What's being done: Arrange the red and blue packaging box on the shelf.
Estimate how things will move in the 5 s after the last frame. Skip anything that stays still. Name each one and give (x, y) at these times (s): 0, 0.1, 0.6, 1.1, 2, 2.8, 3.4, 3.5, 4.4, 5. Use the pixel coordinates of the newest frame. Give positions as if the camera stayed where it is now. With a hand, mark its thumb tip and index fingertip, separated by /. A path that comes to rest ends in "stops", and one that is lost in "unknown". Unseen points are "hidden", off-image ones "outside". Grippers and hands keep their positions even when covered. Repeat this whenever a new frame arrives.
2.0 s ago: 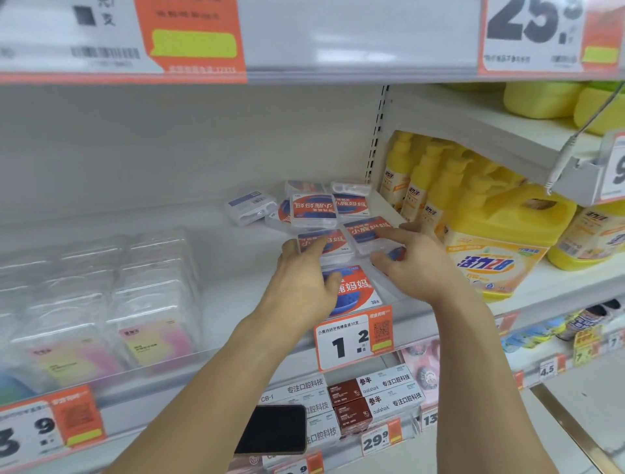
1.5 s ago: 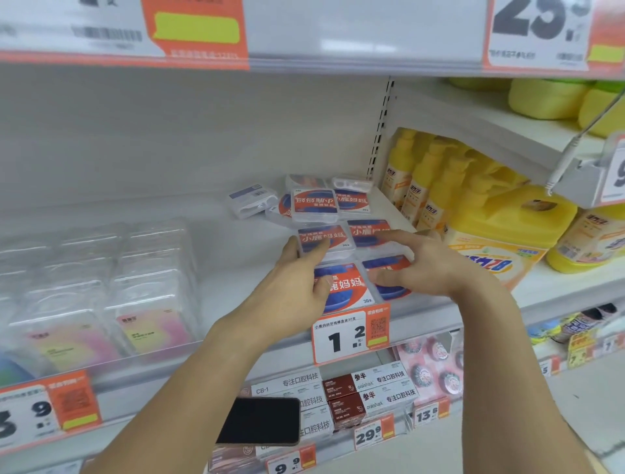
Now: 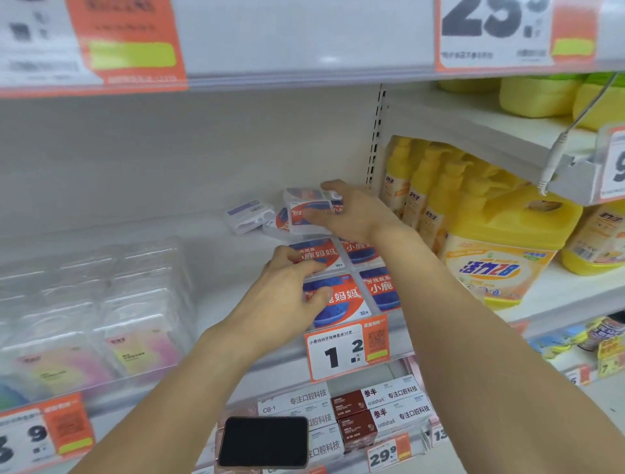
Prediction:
red and blue floss box: (310, 214) (309, 212) (385, 226) (377, 238) (373, 221) (363, 237) stops
red and blue floss box: (303, 195) (303, 195) (303, 195) (310, 198) (317, 237) (312, 246) stops
red and blue floss box: (250, 216) (250, 216) (250, 216) (250, 216) (250, 216) (250, 216) (250, 216) (250, 216) (254, 197) (378, 180)
left hand: (332, 283)/(329, 256) (331, 286)/(330, 256) (334, 270)/(320, 258) (316, 206)/(296, 176) (315, 241)/(292, 241) (319, 239)/(306, 231) (323, 239)/(311, 234) (323, 239)/(311, 233) (263, 207)/(251, 189) (320, 163)/(305, 172)
right hand: (303, 212)/(318, 186) (289, 227)/(307, 198) (410, 209)/(411, 196) (365, 248)/(371, 228) (384, 217)/(409, 197) (377, 232)/(367, 216) (377, 234)/(371, 218) (378, 235)/(370, 219) (382, 191)/(382, 177) (376, 173)/(403, 160)

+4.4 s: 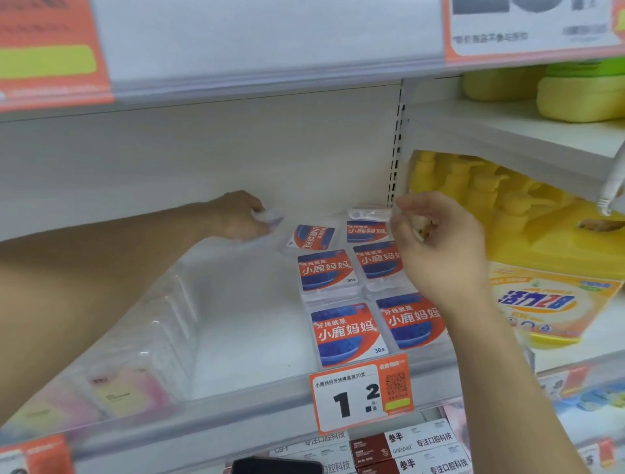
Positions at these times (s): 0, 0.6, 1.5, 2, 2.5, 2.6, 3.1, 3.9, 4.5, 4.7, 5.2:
red and blue floss box: (266, 219) (394, 199) (444, 209) (424, 297) (420, 310) (419, 310) (414, 307) (407, 308) stops
red and blue floss box: (311, 237) (311, 237) (314, 224) (343, 319) (340, 328) stops
red and blue floss box: (368, 232) (368, 232) (368, 232) (368, 232) (368, 232) (368, 232) (368, 232) (368, 232) (368, 232) (364, 232) (346, 216)
red and blue floss box: (370, 214) (370, 214) (370, 214) (370, 214) (370, 214) (370, 214) (370, 214) (370, 214) (370, 214) (361, 214) (343, 191)
left hand: (275, 229)/(264, 210) (333, 182)/(318, 192) (311, 199)/(288, 184) (357, 313)/(319, 276) (366, 353)/(324, 291) (367, 350)/(323, 287) (374, 350)/(325, 286) (355, 302)/(342, 261) (346, 306)/(332, 264) (344, 308)/(335, 266) (342, 303)/(333, 266)
right hand: (400, 211)/(400, 196) (393, 191)/(424, 177) (444, 224)/(480, 181) (433, 277)/(452, 272) (421, 310)/(436, 288) (420, 312)/(433, 289) (417, 313)/(429, 287) (385, 271)/(375, 255) (353, 215)/(364, 185) (340, 234)/(362, 206) (325, 208)/(339, 183)

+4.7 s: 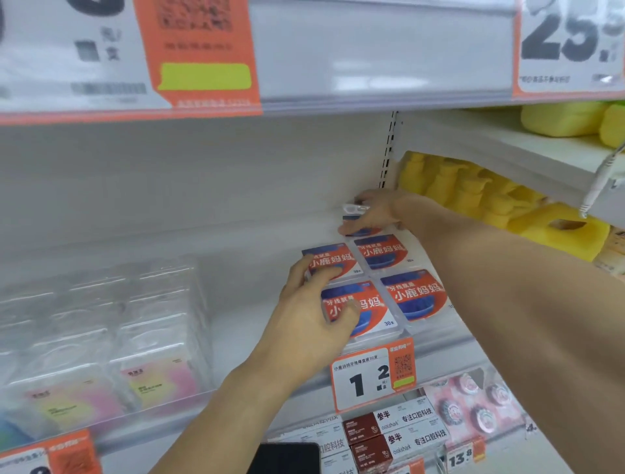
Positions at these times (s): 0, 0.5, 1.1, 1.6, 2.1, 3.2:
red and blue floss box: (362, 227) (349, 211) (381, 293) (440, 268) (428, 283) (422, 283)
red and blue floss box: (356, 209) (341, 188) (343, 241) (353, 284) (364, 298) (361, 301)
left hand: (356, 297)/(345, 259) (354, 293)/(343, 259) (337, 259)/(297, 218) (352, 290)/(318, 248) (380, 333)/(353, 266) (374, 332)/(344, 268)
right hand: (339, 228)/(356, 202) (326, 203)/(337, 179) (355, 315)/(364, 215) (405, 264)/(428, 245) (428, 322)/(425, 265) (428, 320)/(422, 271)

